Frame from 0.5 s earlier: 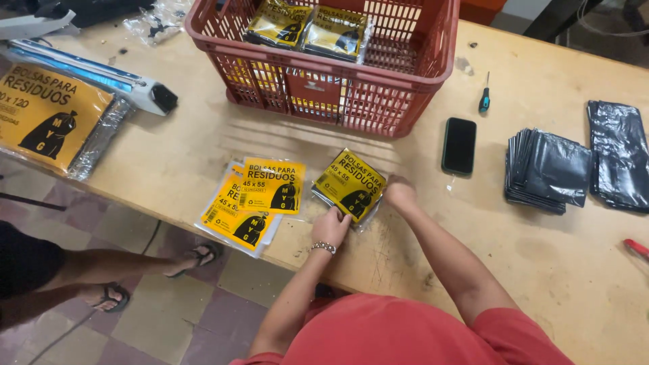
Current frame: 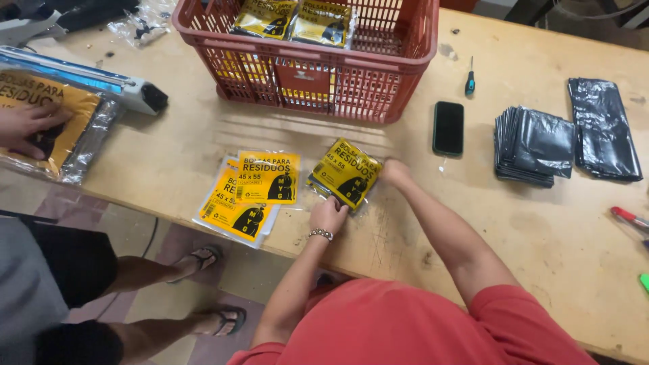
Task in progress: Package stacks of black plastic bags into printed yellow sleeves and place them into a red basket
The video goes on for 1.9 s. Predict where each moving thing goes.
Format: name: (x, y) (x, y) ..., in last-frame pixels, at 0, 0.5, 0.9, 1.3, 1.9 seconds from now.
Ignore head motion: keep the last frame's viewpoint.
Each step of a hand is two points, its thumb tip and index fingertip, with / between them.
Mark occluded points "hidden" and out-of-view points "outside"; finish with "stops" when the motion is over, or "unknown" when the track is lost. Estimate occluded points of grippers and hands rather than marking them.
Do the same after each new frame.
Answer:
yellow sleeve packed with black bags: (346, 174) (361, 188) (339, 183) (319, 176) outside
left hand: (348, 206)/(338, 210) (335, 196)/(320, 178) (324, 202)/(320, 192) (300, 187)/(294, 178) (256, 221)/(259, 222)
right hand: (381, 176)/(384, 175) (348, 173)/(345, 164) (359, 150)/(358, 134) (336, 175)/(334, 169) outside

